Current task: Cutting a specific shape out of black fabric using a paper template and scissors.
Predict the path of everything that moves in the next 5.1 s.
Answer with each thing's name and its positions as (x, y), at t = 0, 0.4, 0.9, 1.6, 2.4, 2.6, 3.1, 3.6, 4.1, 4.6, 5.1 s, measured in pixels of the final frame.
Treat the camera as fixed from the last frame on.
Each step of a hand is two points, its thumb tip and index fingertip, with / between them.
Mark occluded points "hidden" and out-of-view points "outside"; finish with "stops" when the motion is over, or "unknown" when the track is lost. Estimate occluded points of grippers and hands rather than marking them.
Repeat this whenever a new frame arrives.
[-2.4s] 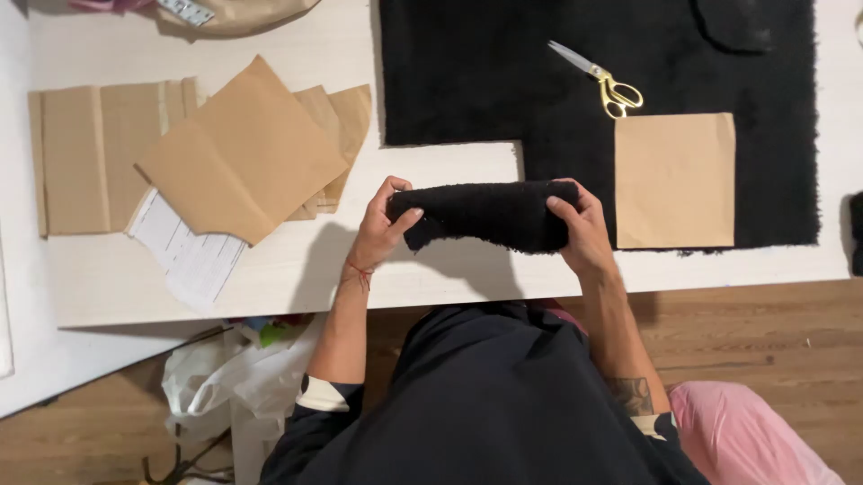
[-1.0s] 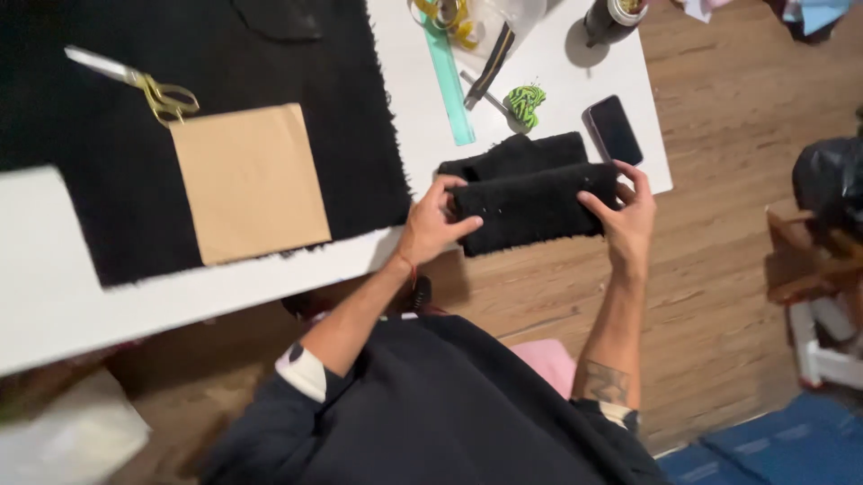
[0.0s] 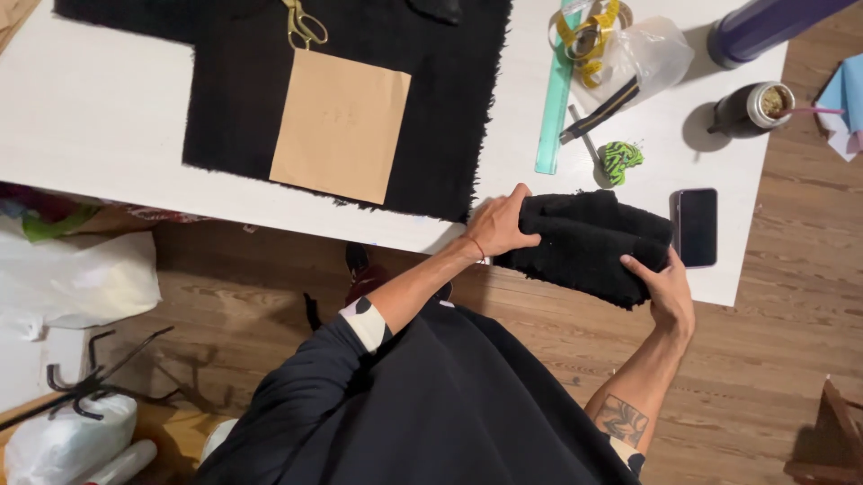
small folded black fabric piece: (583, 256) (578, 253) (541, 245) (541, 260) (550, 262) (555, 269) (569, 245) (576, 95) outside outside outside
stack of folded black fabric pieces: (591, 212) (593, 210) (558, 202) (583, 220) (576, 221) (578, 230) (598, 197) (606, 29) outside outside outside
black zipper with gold teeth: (601, 110) (601, 110) (619, 113) (563, 218) (532, 245) (535, 251) (550, 214) (560, 62) outside outside outside
left hand: (538, 239)/(524, 199) (546, 240)/(547, 221) (532, 239)/(522, 209) (514, 241)/(512, 224) (534, 263)/(513, 212) (538, 274)/(508, 212) (548, 235)/(518, 161) (562, 69)/outside outside outside outside
right hand: (623, 259)/(637, 237) (625, 259)/(639, 243) (608, 151)/(608, 120) (567, 239)/(583, 225) (599, 264)/(642, 270) (584, 280)/(605, 270) (623, 275)/(672, 242) (633, 99)/(679, 49) outside outside (570, 69)/(578, 53)

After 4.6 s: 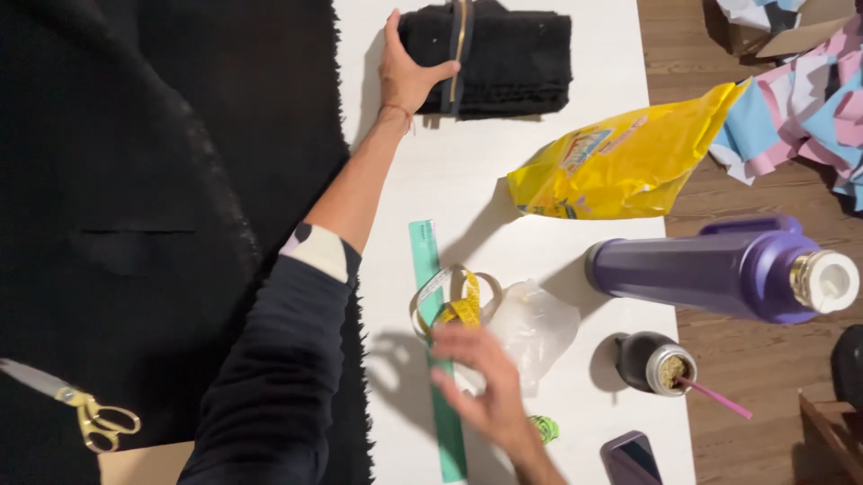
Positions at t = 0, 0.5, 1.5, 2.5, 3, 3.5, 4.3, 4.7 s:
small folded black fabric piece: (492, 57) (508, 35) stops
stack of folded black fabric pieces: (492, 102) (524, 88) (524, 88) hidden hidden hidden hidden hidden
black zipper with gold teeth: (460, 51) (511, 67) (511, 67) hidden hidden hidden hidden hidden
gold-handled scissors: (74, 397) (74, 397) (74, 397) (74, 397) (112, 464) (109, 466) outside outside
left hand: (456, 67)/(395, 8) (459, 52)/(419, 16) outside outside outside outside outside outside
right hand: (434, 376)/(435, 352) (449, 447)/(451, 432) outside outside (179, 466)/(167, 450) (163, 483)/(130, 454) outside outside

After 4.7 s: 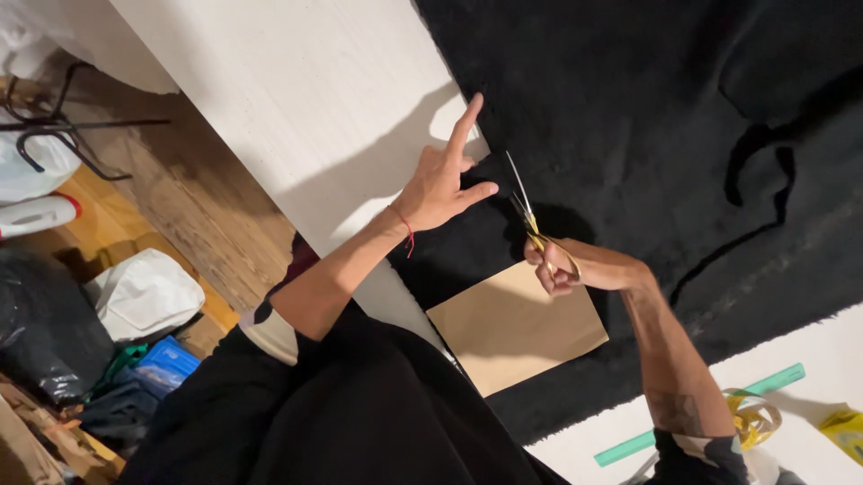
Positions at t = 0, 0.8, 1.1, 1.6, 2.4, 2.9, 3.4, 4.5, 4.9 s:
gold-handled scissors: (530, 221) (521, 206) (543, 207) (680, 287) (596, 391) (598, 380) stops
small black fabric scrap: hidden hidden hidden (371, 103) outside outside stops
large black fabric sheet: (661, 168) (661, 168) (661, 168) (661, 168) (661, 168) (661, 168) (661, 168) (676, 113) (656, 98)
left hand: (497, 186)/(476, 99) (493, 197)/(461, 96) (488, 195)/(466, 100) (382, 119)/(382, 78) outside (432, 35)/outside (536, 81)/(571, 15) (528, 88)/(568, 24) (536, 106)/(559, 67)
right hand: (555, 246)/(540, 270) (534, 242)/(531, 253) (554, 248)/(548, 257) (639, 294)/(630, 293) (570, 382)/(574, 404) (576, 364)/(583, 374) (781, 222)/(809, 239) (822, 343)/(837, 342) (715, 296)/(755, 316)

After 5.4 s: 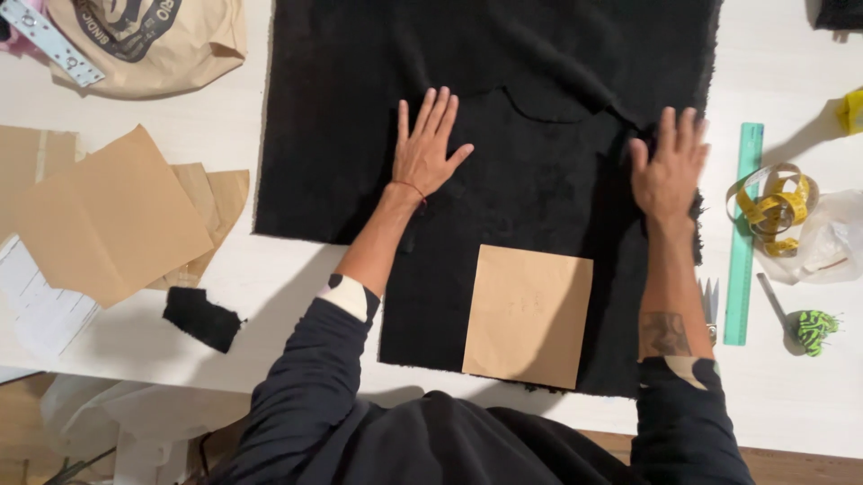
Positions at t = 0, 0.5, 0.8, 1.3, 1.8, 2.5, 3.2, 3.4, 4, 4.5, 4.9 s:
rectangular brown paper template: (527, 317) (527, 317) (527, 317) (496, 290) (279, 322) outside outside outside outside stops
bodice-shaped brown paper template: (105, 218) (105, 218) (105, 218) (105, 218) (105, 218) (119, 229) (74, 233) (76, 235) (177, 253) (276, 323) (409, 327)
left hand: (471, 143)/(453, 94) (452, 201)/(439, 155) (462, 301)/(446, 269) (435, 344)/(426, 311) (244, 373)/(227, 342) outside outside outside outside (150, 317)/(129, 266) (336, 375)/(347, 326)
right hand: (632, 142)/(672, 110) (612, 151)/(649, 122) (580, 273)/(608, 263) (523, 289)/(536, 283) (345, 276)/(333, 270) (118, 314)/(82, 291) (52, 298)/(52, 289) (45, 305)/(36, 292) (173, 289)/(167, 282) (317, 362)/(320, 340) (438, 408)/(470, 358)

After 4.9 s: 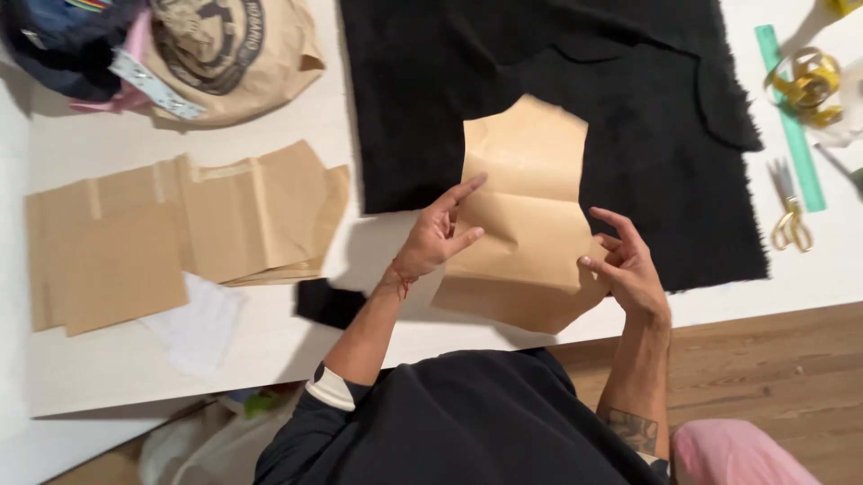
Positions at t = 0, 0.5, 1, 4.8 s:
bodice-shaped brown paper template: (522, 218) (647, 245) (650, 237) (687, 285)
left hand: (484, 234)/(486, 178) (546, 248)/(535, 212) (537, 251)/(531, 224) unknown
right hand: (579, 261)/(593, 211) (684, 248)/(700, 219) (684, 246)/(709, 214) (748, 75)/(760, 62)

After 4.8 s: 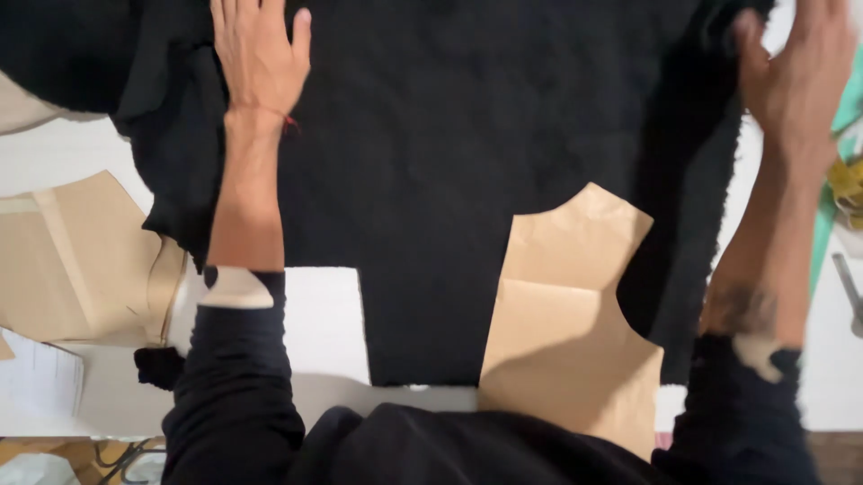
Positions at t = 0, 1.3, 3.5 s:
bodice-shaped brown paper template: (569, 323) (716, 301) (655, 380)
large black fabric sheet: (458, 128) (459, 194) (362, 195)
right hand: (753, 45)/(779, 26) (790, 337)/(846, 335) (532, 153)/(539, 146)

